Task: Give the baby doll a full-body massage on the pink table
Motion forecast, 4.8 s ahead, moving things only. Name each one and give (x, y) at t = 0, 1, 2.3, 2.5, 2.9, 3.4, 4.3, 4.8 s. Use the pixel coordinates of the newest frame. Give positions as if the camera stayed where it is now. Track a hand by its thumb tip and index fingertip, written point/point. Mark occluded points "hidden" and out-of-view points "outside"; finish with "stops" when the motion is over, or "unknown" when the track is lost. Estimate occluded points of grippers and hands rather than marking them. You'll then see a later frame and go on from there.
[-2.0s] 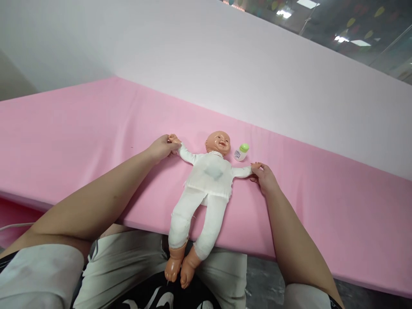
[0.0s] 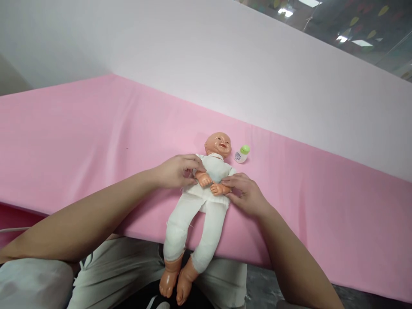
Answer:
baby doll in white outfit: (210, 183) (209, 184) (210, 183) (210, 183) (210, 182) (212, 180) (215, 176) (218, 177)
left hand: (198, 181)/(207, 175) (196, 171)/(200, 161) (195, 165)/(196, 156) (198, 180)/(206, 174) (192, 160)/(193, 149) (179, 151)/(167, 145) (183, 158)/(180, 145) (205, 217)/(226, 203)
right hand: (225, 192)/(220, 184) (238, 183)/(241, 170) (244, 177)/(251, 162) (229, 191)/(225, 183) (243, 174)/(250, 160) (254, 166)/(267, 162) (257, 166)/(268, 164) (261, 162)/(271, 163)

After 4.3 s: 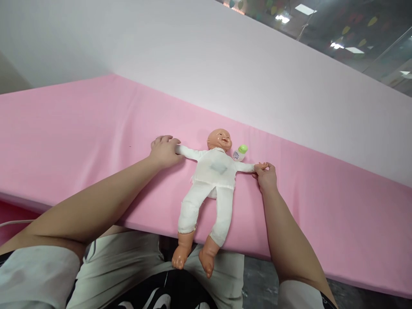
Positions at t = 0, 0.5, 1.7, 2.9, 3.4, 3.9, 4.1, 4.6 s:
left hand: (184, 157)/(180, 144) (205, 212)/(225, 198) (209, 212)/(215, 212) (212, 203)/(217, 203) (214, 198)/(217, 197) (205, 176)/(208, 176) (207, 181)/(209, 181) (211, 209)/(214, 207)
right hand: (254, 165)/(264, 163) (258, 161)/(268, 162) (256, 163)/(264, 160) (253, 161)/(255, 157) (255, 161)/(265, 158) (228, 171)/(225, 163) (237, 165)/(240, 159) (253, 164)/(262, 162)

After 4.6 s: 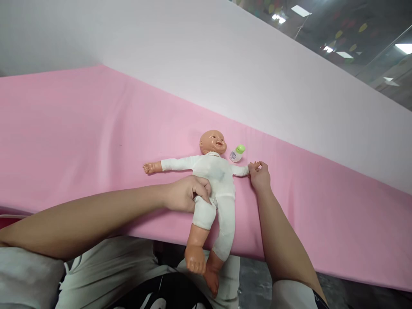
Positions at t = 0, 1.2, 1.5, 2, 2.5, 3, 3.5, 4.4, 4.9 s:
left hand: (208, 212)/(210, 210) (205, 211)/(207, 213) (201, 185)/(200, 187) (198, 178)/(198, 179) (206, 215)/(208, 215) (199, 176)/(199, 176) (206, 192)/(204, 194) (198, 175)/(200, 176) (205, 193)/(200, 196)
right hand: (249, 164)/(258, 162) (249, 164)/(257, 163) (245, 163)/(255, 155) (230, 169)/(231, 160) (247, 165)/(256, 161) (226, 171)/(223, 163) (250, 162)/(257, 156) (230, 168)/(231, 159) (251, 162)/(255, 159)

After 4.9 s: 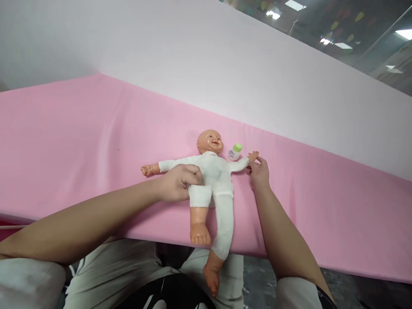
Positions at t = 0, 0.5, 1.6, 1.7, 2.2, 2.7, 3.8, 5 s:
baby doll in white outfit: (212, 178) (212, 178) (211, 178) (211, 179) (203, 176) (202, 176) (202, 171) (202, 171)
left hand: (203, 193)/(198, 196) (198, 181)/(197, 183) (193, 223)/(207, 219) (190, 222)/(207, 212) (199, 171)/(191, 165) (192, 160)/(186, 150) (189, 155)/(188, 138) (182, 147)/(176, 132)
right hand: (250, 159)/(253, 157) (241, 161)/(247, 154) (238, 173)/(243, 159) (233, 179)/(230, 163) (219, 191)/(212, 167) (189, 227)/(181, 227) (211, 199)/(208, 184) (190, 252)/(193, 228)

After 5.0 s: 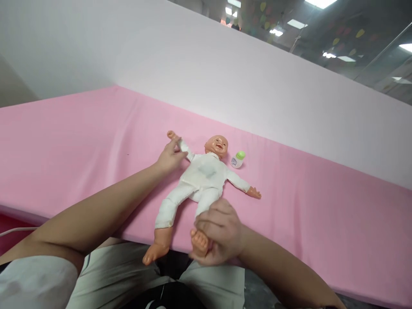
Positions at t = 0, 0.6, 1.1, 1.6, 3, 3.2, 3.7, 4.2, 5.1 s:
left hand: (187, 153)/(182, 139) (188, 157)/(189, 142) (201, 177)/(210, 164) unknown
right hand: (190, 257)/(194, 233) (176, 280)/(181, 253) (190, 216)/(192, 197) (165, 298)/(177, 257) (167, 303)/(175, 260) (177, 254)/(183, 230) (195, 222)/(201, 196) (176, 290)/(175, 254) (187, 243)/(191, 210)

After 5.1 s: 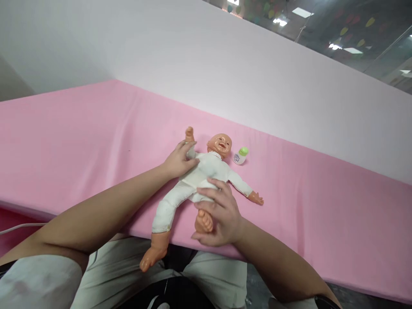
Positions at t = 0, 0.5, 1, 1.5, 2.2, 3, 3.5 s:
left hand: (198, 160)/(196, 143) (192, 155)/(189, 136) (203, 178)/(213, 166) (187, 150)/(183, 137) (202, 173)/(209, 160) (184, 149)/(180, 143) (198, 159)/(196, 147)
right hand: (191, 240)/(195, 207) (181, 290)/(181, 241) (208, 193)/(212, 173) (179, 290)/(186, 243) (210, 193)/(215, 174) (176, 290)/(181, 249) (214, 184)/(215, 185)

